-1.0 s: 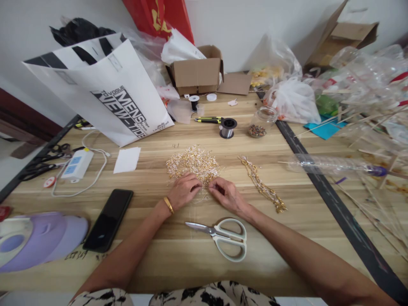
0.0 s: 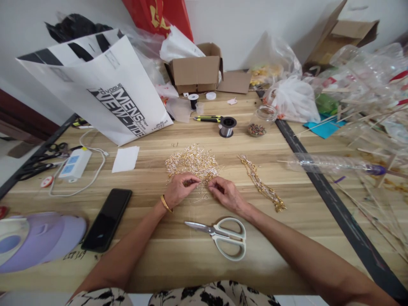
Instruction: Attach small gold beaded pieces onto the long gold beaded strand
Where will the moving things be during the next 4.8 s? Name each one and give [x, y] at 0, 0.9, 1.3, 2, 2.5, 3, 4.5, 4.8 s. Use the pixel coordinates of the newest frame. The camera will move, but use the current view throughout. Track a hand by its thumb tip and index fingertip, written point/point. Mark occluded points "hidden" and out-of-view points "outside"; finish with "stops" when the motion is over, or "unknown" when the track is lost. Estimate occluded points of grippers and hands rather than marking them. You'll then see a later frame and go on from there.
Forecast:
left hand: [200, 183]/[202, 183] [201, 184]/[202, 185] [201, 184]/[203, 186] [187, 175]/[187, 176] [190, 181]/[191, 183] [184, 175]/[186, 173] [195, 179]/[194, 182] [193, 177]/[191, 180]

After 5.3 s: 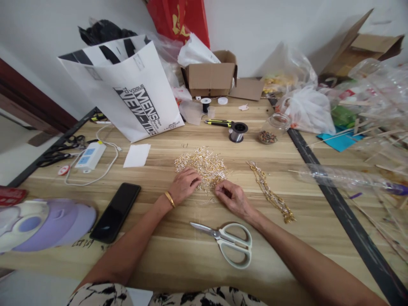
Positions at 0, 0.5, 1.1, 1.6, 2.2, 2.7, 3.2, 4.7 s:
left hand: [202, 180]/[201, 183] [207, 183]/[207, 185] [207, 180]/[205, 183] [206, 178]/[205, 179] [207, 181]/[207, 179] [208, 180]/[209, 179] [214, 189]/[216, 187] [211, 187]/[220, 182]

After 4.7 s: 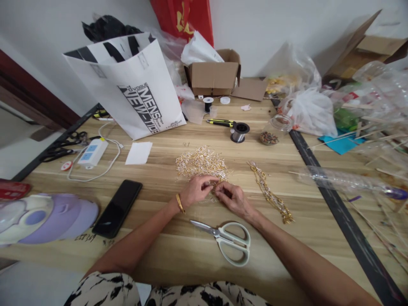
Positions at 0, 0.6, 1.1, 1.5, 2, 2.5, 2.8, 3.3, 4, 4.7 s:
left hand: [211, 187]/[221, 182] [214, 192]/[220, 188] [214, 190]/[214, 191] [216, 189]/[214, 189] [217, 188]/[214, 189] [217, 188]/[215, 190] [216, 187]/[215, 189] [216, 188]/[215, 190] [217, 189]/[217, 190] [218, 186]/[218, 192]

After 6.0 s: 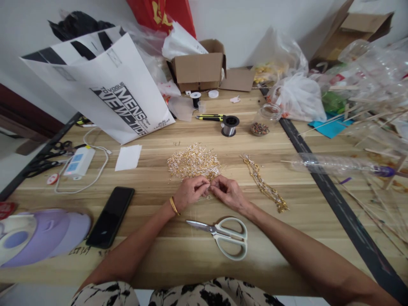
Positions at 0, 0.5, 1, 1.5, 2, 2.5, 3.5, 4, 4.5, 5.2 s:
right hand: [211, 188]/[213, 190] [211, 187]/[211, 187] [210, 189]/[210, 190] [211, 189]/[212, 192] [210, 189]/[211, 192] [209, 196]/[206, 192] [210, 195]/[209, 198] [209, 195]/[209, 198] [209, 191]/[210, 193] [211, 186]/[212, 192]

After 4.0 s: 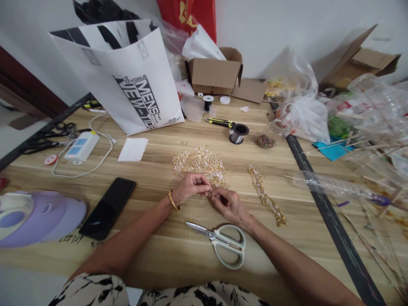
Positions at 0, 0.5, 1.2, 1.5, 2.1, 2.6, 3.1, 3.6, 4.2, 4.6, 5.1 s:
right hand: [213, 199]/[212, 202] [214, 195]/[214, 197] [217, 190]/[216, 196] [217, 192]/[214, 197] [214, 195]/[214, 196] [215, 195]/[212, 197] [216, 193]/[216, 195] [218, 191]/[217, 194] [221, 193]/[218, 187] [217, 192]/[215, 194] [218, 193]/[216, 196]

